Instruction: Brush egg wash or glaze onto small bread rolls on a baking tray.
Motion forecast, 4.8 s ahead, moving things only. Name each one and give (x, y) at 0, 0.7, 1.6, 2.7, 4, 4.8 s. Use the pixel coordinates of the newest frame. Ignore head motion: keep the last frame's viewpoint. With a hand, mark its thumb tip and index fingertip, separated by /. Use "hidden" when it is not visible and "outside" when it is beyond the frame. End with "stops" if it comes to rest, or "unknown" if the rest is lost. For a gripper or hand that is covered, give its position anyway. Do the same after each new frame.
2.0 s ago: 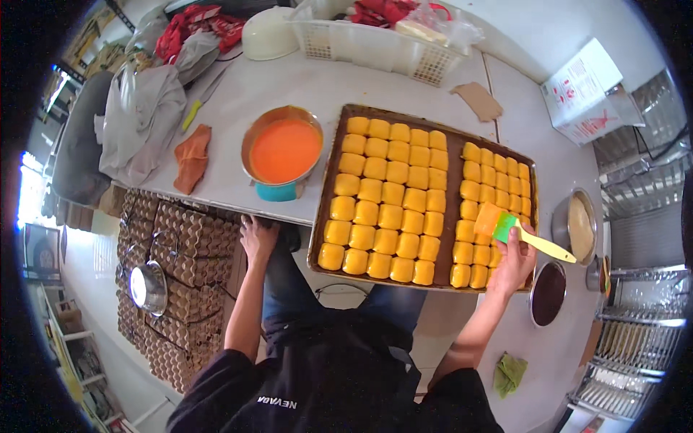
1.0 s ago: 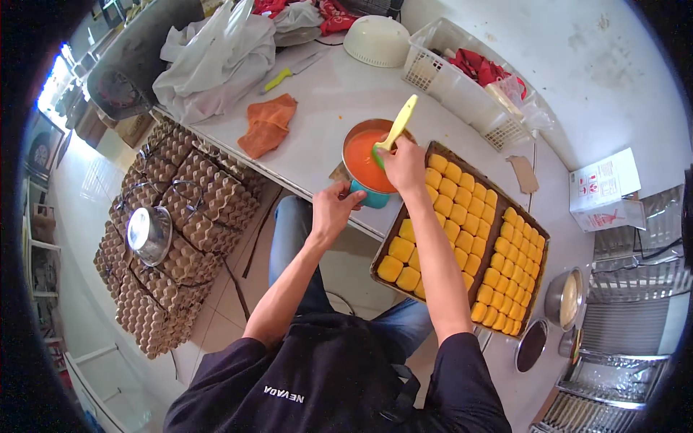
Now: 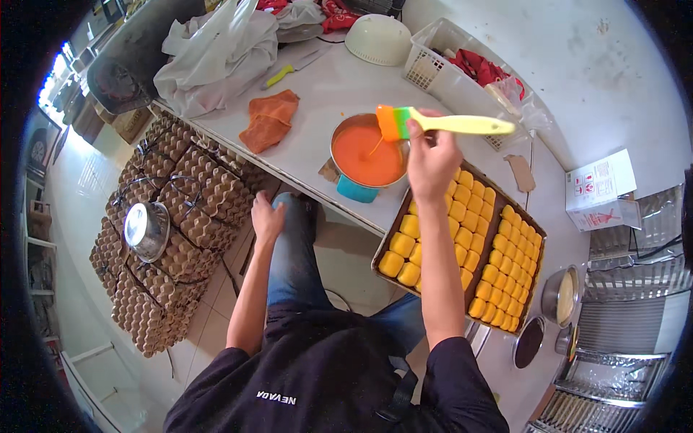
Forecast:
pastry brush with yellow handle and green head: (435, 123) (450, 157) (477, 165) (447, 182) (432, 212) (444, 251)
left hand: (284, 197)/(271, 191) (296, 206)/(280, 199) stops
right hand: (411, 121)/(421, 116) (445, 148)/(446, 148) (467, 166)/(470, 163) (438, 188)/(439, 185) (420, 224)/(420, 221) (437, 250)/(444, 250)

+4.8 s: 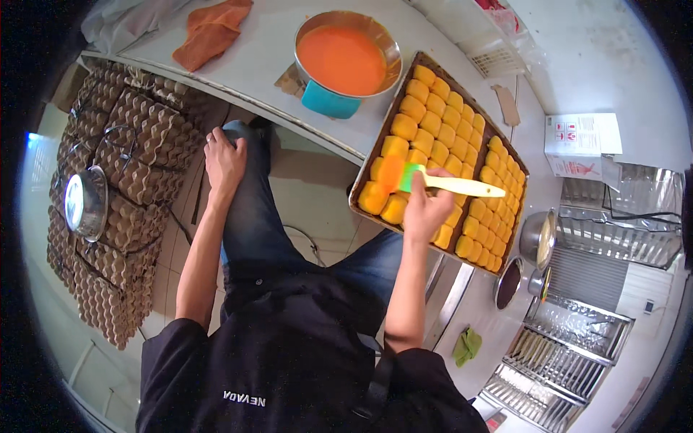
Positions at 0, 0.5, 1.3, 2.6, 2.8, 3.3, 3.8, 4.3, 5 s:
pastry brush with yellow handle and green head: (435, 182) (445, 150) (472, 116) (457, 74) (463, 77) (468, 98) (466, 121) (447, 139) (439, 172)
right hand: (427, 180)/(436, 181) (425, 138)/(433, 142) (455, 109)/(463, 111) (451, 80)/(452, 76) (449, 81)/(447, 79) (447, 103)/(450, 101) (453, 117)/(460, 118) (431, 134)/(441, 133) (430, 168)/(440, 168)

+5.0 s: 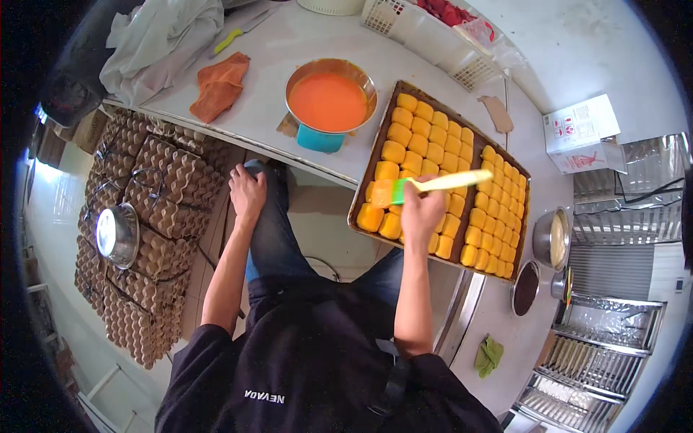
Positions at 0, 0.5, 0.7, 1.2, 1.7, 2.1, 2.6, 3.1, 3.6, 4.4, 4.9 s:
pastry brush with yellow handle and green head: (427, 185) (426, 218) (454, 193) (381, 83) (377, 89) (409, 103) (418, 206) (432, 150) (445, 92) (450, 111) (454, 146)
left hand: (258, 173)/(243, 169) (258, 173)/(243, 170) (260, 173)/(245, 170) (260, 172)/(244, 169) (258, 178)/(243, 175) (258, 174)/(241, 170) (250, 177)/(235, 173) (253, 177)/(235, 170) (248, 183)/(235, 175) stops
right hand: (417, 183)/(427, 182) (410, 212)/(420, 210) (430, 182)/(443, 178) (359, 89)/(371, 83) (365, 92)/(375, 86) (390, 96)/(399, 92) (403, 221)/(406, 216) (423, 155)/(424, 152) (438, 103)/(438, 102) (442, 109)/(445, 111) (432, 140)/(440, 137)

